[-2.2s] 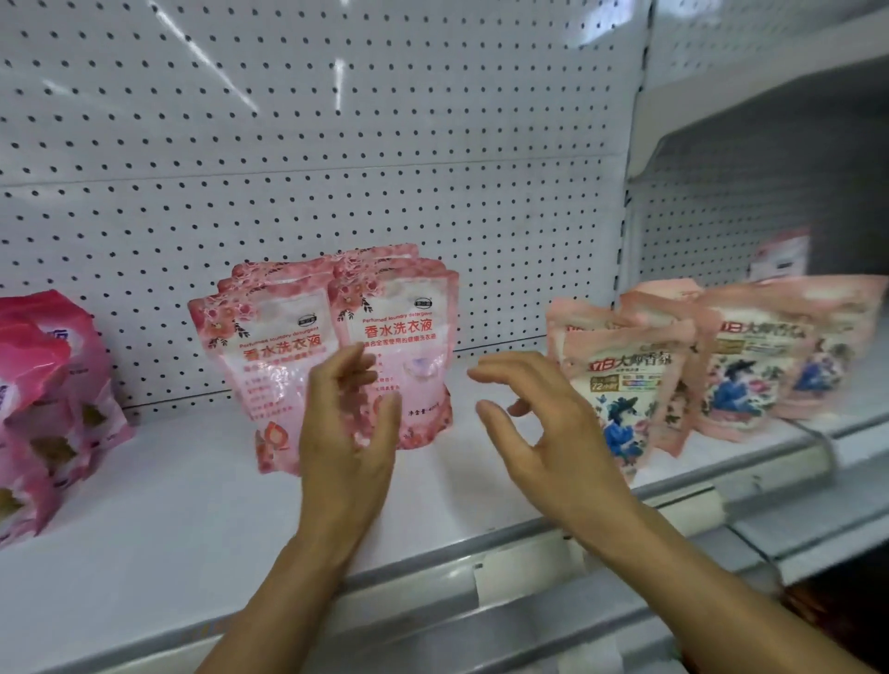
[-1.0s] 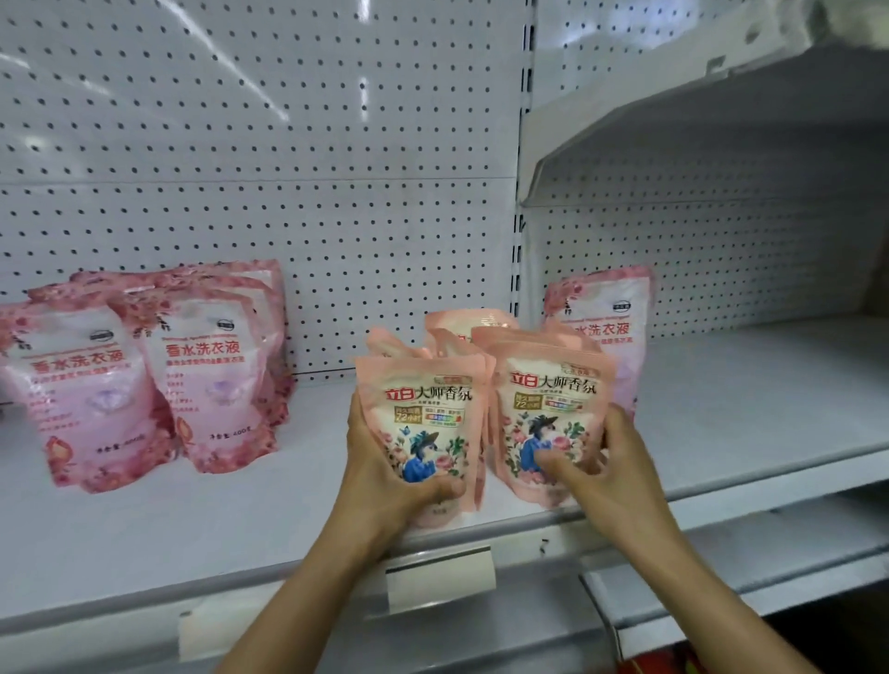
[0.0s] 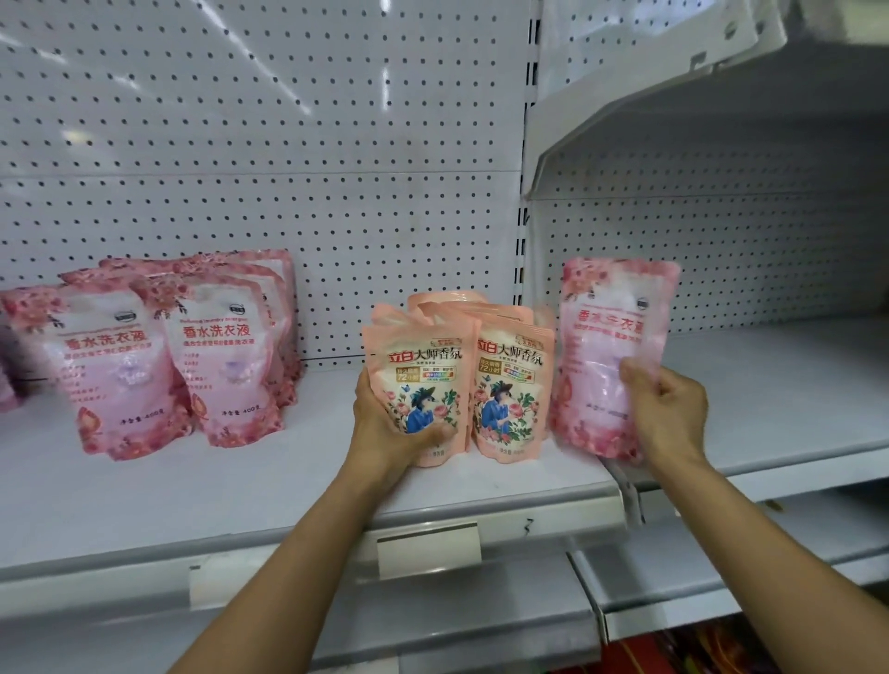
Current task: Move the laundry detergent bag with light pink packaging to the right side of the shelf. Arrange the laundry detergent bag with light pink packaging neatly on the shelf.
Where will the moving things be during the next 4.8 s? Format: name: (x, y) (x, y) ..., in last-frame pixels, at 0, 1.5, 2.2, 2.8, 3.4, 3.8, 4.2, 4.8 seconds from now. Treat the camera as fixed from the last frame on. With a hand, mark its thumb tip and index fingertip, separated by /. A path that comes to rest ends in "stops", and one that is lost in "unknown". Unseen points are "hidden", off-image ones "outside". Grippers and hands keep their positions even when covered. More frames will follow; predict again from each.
pink floral detergent pouch: (611, 356) (138, 385) (141, 394) stops
peach illustrated detergent pouch: (420, 391) (419, 396) (419, 396) (560, 387) (579, 391) stops
peach illustrated detergent pouch: (511, 391) (511, 391) (511, 391) (605, 362) (623, 354) stops
peach illustrated detergent pouch: (447, 300) (447, 300) (447, 300) (447, 300) (479, 298) (399, 325) (382, 321) (399, 317)
peach illustrated detergent pouch: hidden hidden hidden (575, 290) (599, 297) (586, 284) (467, 292) (463, 319)
peach illustrated detergent pouch: (396, 315) (396, 315) (396, 315) (512, 347) (493, 369) stops
left hand: (462, 437)/(393, 366) (51, 271)/(66, 298) (390, 447)/(348, 334) (568, 389)/(490, 321) (453, 285)/(458, 304) (379, 284)/(384, 285) (360, 300)/(363, 293) (379, 297)/(378, 294)
right hand: (619, 362)/(613, 374) (135, 431)/(179, 401) (449, 369)/(566, 287) (581, 317)/(570, 302) (585, 298)/(584, 311) (587, 265)/(582, 274) (473, 251)/(472, 256) (471, 279)/(466, 283)

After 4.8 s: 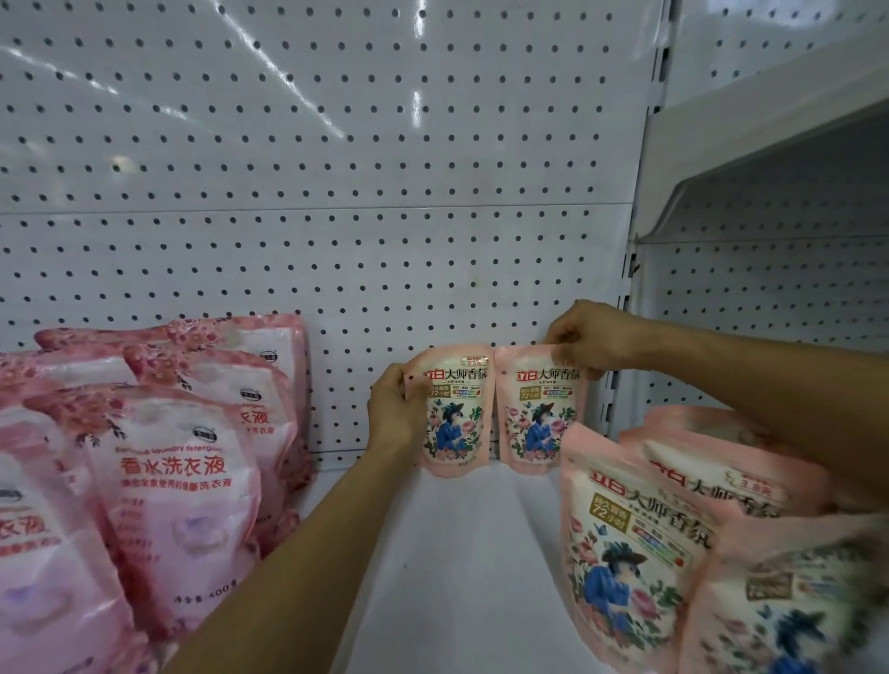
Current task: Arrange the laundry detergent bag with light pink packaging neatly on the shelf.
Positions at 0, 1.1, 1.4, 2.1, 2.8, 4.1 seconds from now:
peach illustrated detergent pouch: (788, 605) (788, 605) (788, 605) (788, 605) (883, 578) (458, 468)
peach illustrated detergent pouch: outside outside outside outside outside (590, 473)
peach illustrated detergent pouch: (451, 410) (447, 359) stops
peach illustrated detergent pouch: (539, 407) (539, 352) stops
peach illustrated detergent pouch: (632, 553) (479, 470) (466, 461) (451, 435) (440, 400) (440, 400)
peach illustrated detergent pouch: (729, 482) (758, 491) (725, 460) (560, 437) (660, 476) (660, 476)
left hand: (423, 375)/(422, 371) (464, 454)/(465, 439) (447, 489)/(451, 463) (429, 466)/(436, 447) outside/(818, 492) (459, 535)/(428, 496)
right hand: (555, 354)/(545, 358) (768, 397)/(813, 422) (705, 359)/(715, 382) (576, 374)/(572, 383) (771, 318)/(738, 306) (590, 516)/(597, 473)

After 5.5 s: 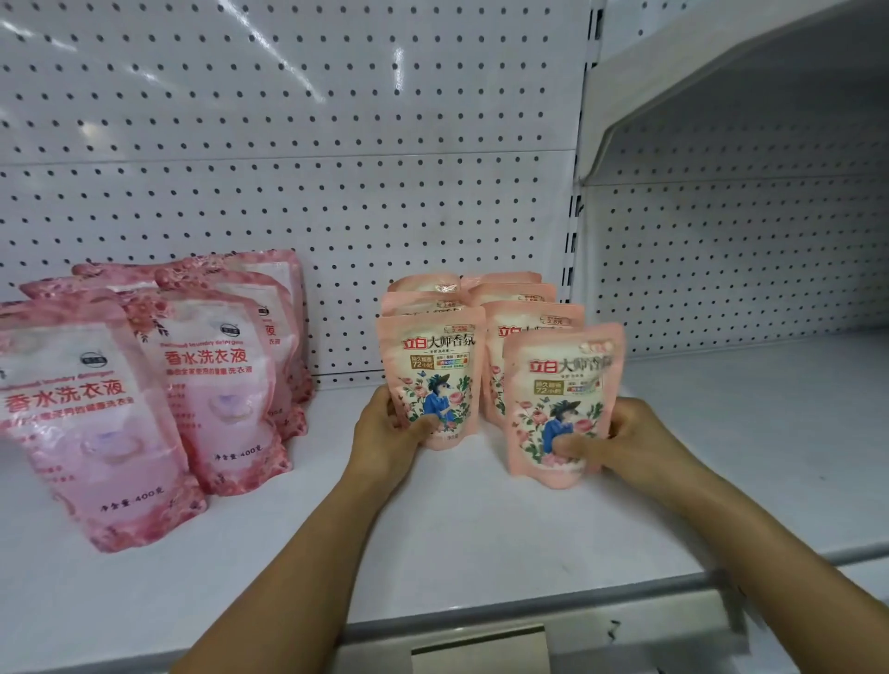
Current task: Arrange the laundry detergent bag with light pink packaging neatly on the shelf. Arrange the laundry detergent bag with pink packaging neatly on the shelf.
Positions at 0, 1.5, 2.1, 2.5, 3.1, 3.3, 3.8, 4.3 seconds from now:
pink floral detergent pouch: (97, 424) (97, 424) (121, 410) (123, 409) (131, 414) stops
peach illustrated detergent pouch: (561, 404) (504, 378) (504, 378) (504, 378) (504, 378) hidden hidden hidden
left hand: (435, 420)/(416, 395) (372, 445)/(359, 394) (156, 530)/(125, 408) (151, 518)/(130, 408) outside outside outside outside
right hand: (560, 445)/(554, 418) (481, 375)/(502, 334) (182, 482)/(244, 394) (183, 483)/(240, 408) outside outside outside outside

